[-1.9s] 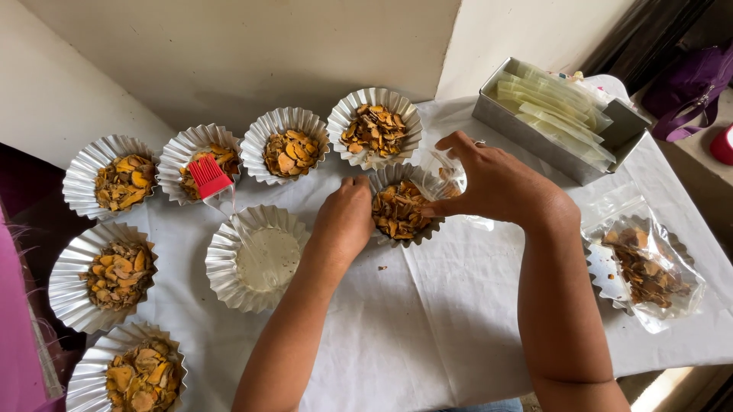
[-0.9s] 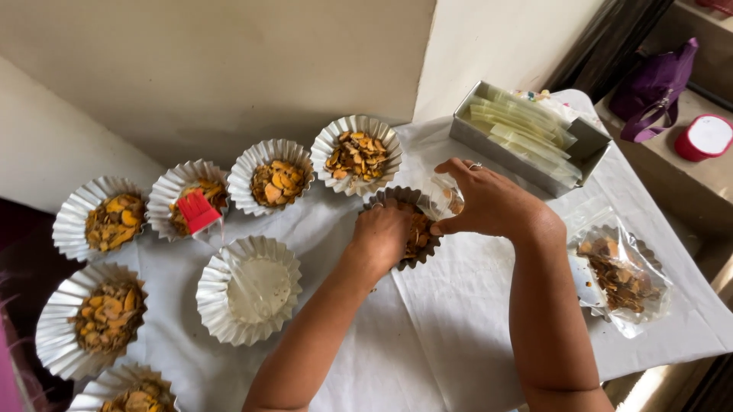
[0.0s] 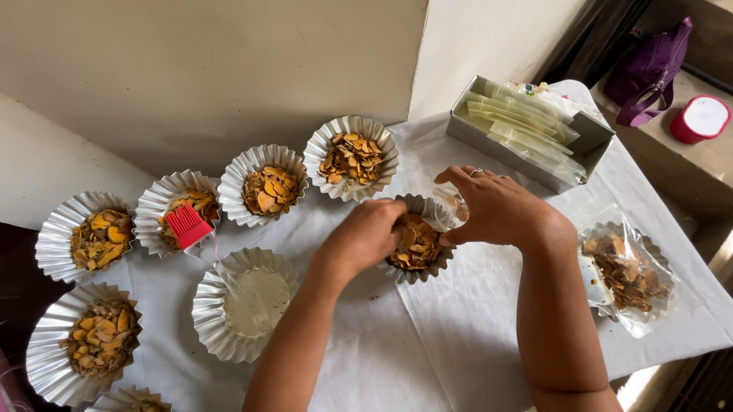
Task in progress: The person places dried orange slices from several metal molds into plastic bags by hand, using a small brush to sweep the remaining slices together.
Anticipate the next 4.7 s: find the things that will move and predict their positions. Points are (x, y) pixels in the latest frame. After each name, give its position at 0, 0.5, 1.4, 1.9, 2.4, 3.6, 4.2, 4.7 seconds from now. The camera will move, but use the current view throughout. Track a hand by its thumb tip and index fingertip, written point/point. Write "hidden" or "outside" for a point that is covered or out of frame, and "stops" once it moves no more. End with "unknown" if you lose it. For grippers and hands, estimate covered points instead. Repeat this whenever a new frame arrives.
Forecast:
clear plastic zip bag: (448, 208) (434, 220) (430, 221) (430, 220) (446, 212) (450, 210) (434, 225) (434, 223)
bunch of dried orange slices: (412, 240) (408, 226) (423, 220) (432, 224) (450, 215) (415, 233) (434, 228) (430, 225)
left hand: (394, 233)/(404, 231) (412, 207)/(412, 210) (406, 216)/(420, 206) (414, 219)/(406, 219) (418, 260)/(414, 231) (384, 235)/(396, 220) (412, 226)/(421, 210) (427, 227)/(429, 212)
right hand: (440, 245)/(441, 182) (428, 259)/(429, 188) (417, 262)/(426, 192) (418, 262)/(428, 193) (434, 254)/(448, 185) (445, 248)/(448, 181) (432, 265)/(431, 199) (431, 262)/(428, 193)

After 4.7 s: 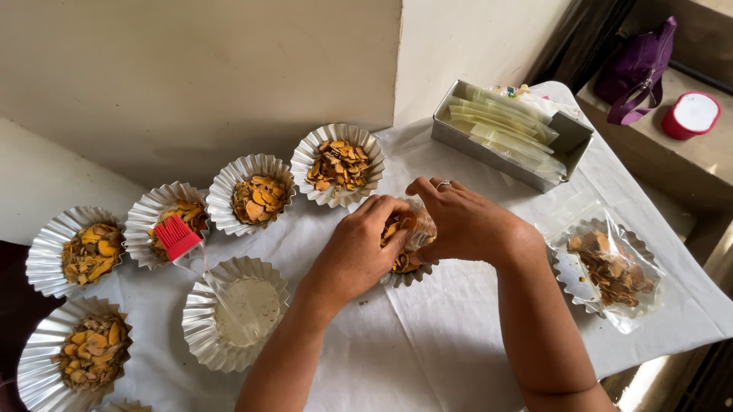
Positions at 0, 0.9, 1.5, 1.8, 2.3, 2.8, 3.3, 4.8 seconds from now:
clear plastic zip bag: (417, 225) (419, 220) (419, 206) (414, 203) (407, 193) (408, 203) (427, 205) (417, 218)
bunch of dried orange slices: (400, 225) (406, 220) (416, 206) (415, 207) (412, 196) (412, 208) (426, 213) (389, 203)
left hand: (408, 229)/(410, 214) (407, 214)/(410, 200) (419, 217)/(402, 204) (421, 228)/(410, 202) (396, 202)/(398, 193) (378, 187)/(379, 190) (397, 265)/(401, 239) (397, 193)/(388, 174)
right hand: (415, 264)/(411, 196) (409, 262)/(412, 193) (404, 247)/(414, 177) (403, 247)/(410, 181) (391, 241)/(401, 167) (399, 243)/(408, 179) (411, 243)/(426, 164) (411, 260)/(413, 187)

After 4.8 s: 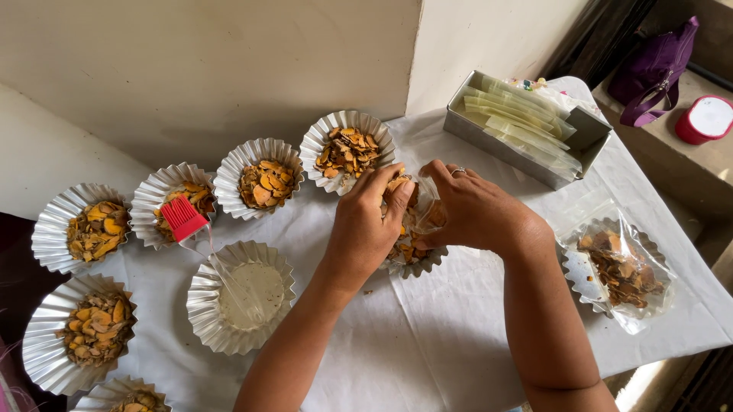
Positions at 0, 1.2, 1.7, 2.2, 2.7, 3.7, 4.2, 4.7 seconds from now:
clear plastic zip bag: (427, 208) (414, 215) (424, 213) (432, 201) (420, 207) (415, 187) (452, 183) (453, 186)
bunch of dried orange slices: (401, 191) (405, 206) (424, 214) (432, 202) (419, 210) (421, 192) (456, 185) (456, 188)
left hand: (410, 181)/(401, 163) (389, 182)/(393, 178) (402, 199)/(409, 182) (414, 191)/(410, 186) (419, 209)/(418, 212) (415, 198)/(412, 171) (420, 253)/(424, 227) (409, 244)/(417, 223)
right hand: (419, 251)/(425, 178) (411, 255)/(417, 189) (418, 253)/(424, 182) (419, 241)/(432, 174) (406, 244)/(420, 189) (407, 225)/(420, 165) (439, 221)/(456, 160) (442, 228)/(456, 165)

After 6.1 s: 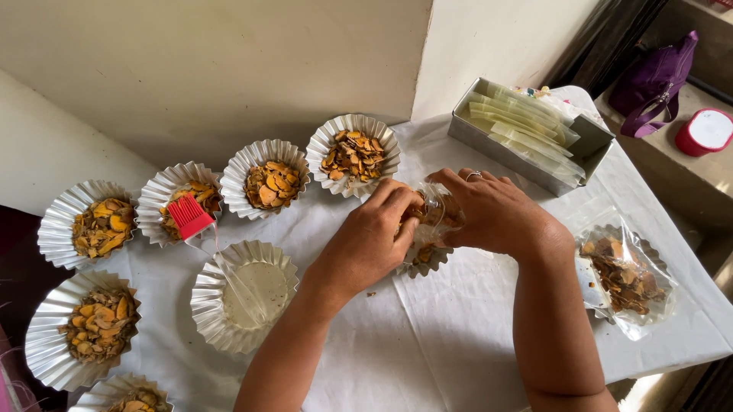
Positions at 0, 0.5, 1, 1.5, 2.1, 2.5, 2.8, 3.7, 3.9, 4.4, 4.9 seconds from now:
clear plastic zip bag: (436, 209) (431, 215) (462, 196) (455, 202) (456, 202) (432, 214) (435, 216) (427, 210) (426, 203) (426, 195) (427, 196)
bunch of dried orange slices: (421, 209) (419, 209) (459, 197) (452, 202) (452, 204) (413, 194) (418, 195) (421, 200) (421, 199) (424, 192) (425, 193)
left hand: (412, 219)/(421, 208) (408, 203)/(405, 203) (403, 231)/(403, 226) (412, 247)/(417, 231) (394, 204)/(405, 198) (411, 187)/(410, 174) (423, 197)/(418, 184) (402, 218)/(419, 191) (399, 220)/(421, 188) (406, 219)/(419, 181) (407, 218)/(421, 191)
right hand: (444, 246)/(431, 186) (435, 250)/(426, 191) (455, 231)/(465, 171) (445, 237)/(455, 175) (449, 236)/(452, 176) (426, 254)/(439, 197) (425, 252)/(440, 198) (413, 241)/(432, 191) (415, 240)/(430, 190) (411, 234)/(428, 173) (412, 237)/(422, 174)

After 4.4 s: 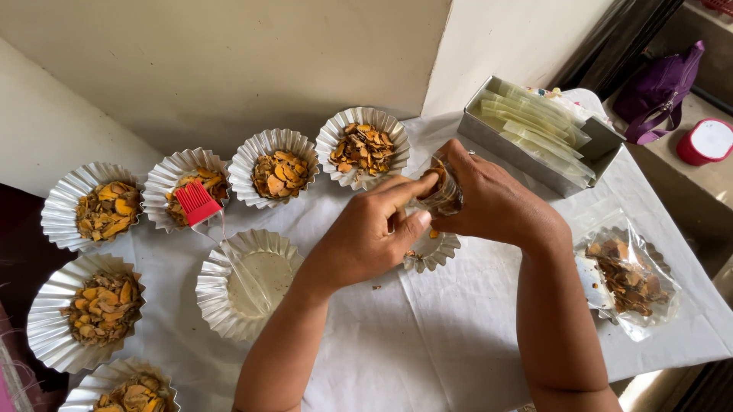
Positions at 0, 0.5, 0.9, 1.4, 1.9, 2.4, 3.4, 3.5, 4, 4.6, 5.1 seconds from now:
clear plastic zip bag: (440, 190) (441, 192) (452, 184) (464, 183) (453, 191) (458, 192) (436, 210) (423, 219) (416, 221) (417, 221) (411, 222)
fluted metal mold: (418, 229) (418, 229) (418, 229) (418, 229) (418, 229) (418, 229) (371, 236) (371, 237) (369, 244) stops
bunch of dried orange slices: (438, 188) (439, 189) (447, 180) (462, 182) (451, 192) (455, 193) (433, 209) (419, 218) (413, 220) (415, 221) (408, 220)
left hand: (424, 212)/(437, 175) (425, 211)/(439, 185) (423, 198)/(428, 185) (469, 355)/(466, 352) unknown
right hand: (423, 229)/(442, 168) (424, 232)/(437, 169) (438, 226)/(455, 164) (459, 217)/(471, 166) (449, 228)/(454, 176) (450, 230)/(458, 175) (435, 243)/(427, 189) (422, 251)/(408, 197) (416, 256)/(401, 195) (419, 255)/(406, 197) (405, 264)/(402, 198)

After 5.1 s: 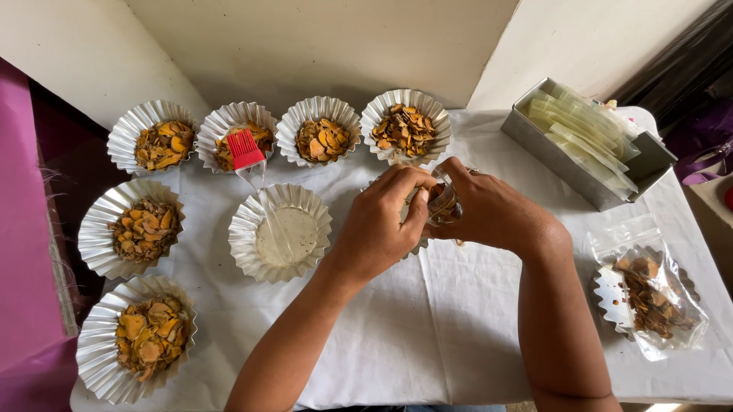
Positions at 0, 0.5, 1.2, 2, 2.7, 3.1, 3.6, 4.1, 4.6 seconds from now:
clear plastic zip bag: (443, 203) (462, 190) (455, 197) (457, 198) (445, 200) (433, 189) (443, 194) (433, 191) (423, 193)
bunch of dried orange slices: (441, 200) (458, 187) (451, 195) (454, 196) (441, 198) (429, 187) (434, 190) (427, 186) (424, 188)
left hand: (420, 191)/(435, 184) (403, 214)/(402, 213) (400, 181)/(404, 181) (397, 234)/(403, 214) (427, 182)/(427, 176) (440, 213)/(421, 173) (441, 219)/(430, 177) (434, 203)/(422, 177) (426, 197)/(421, 170)
right hand: (430, 242)/(439, 179) (448, 233)/(462, 168) (444, 235)/(453, 173) (440, 241)/(456, 174) (428, 241)/(441, 174) (423, 228)/(445, 161) (451, 156)/(430, 153) (452, 152)/(438, 160) (444, 157)/(430, 157)

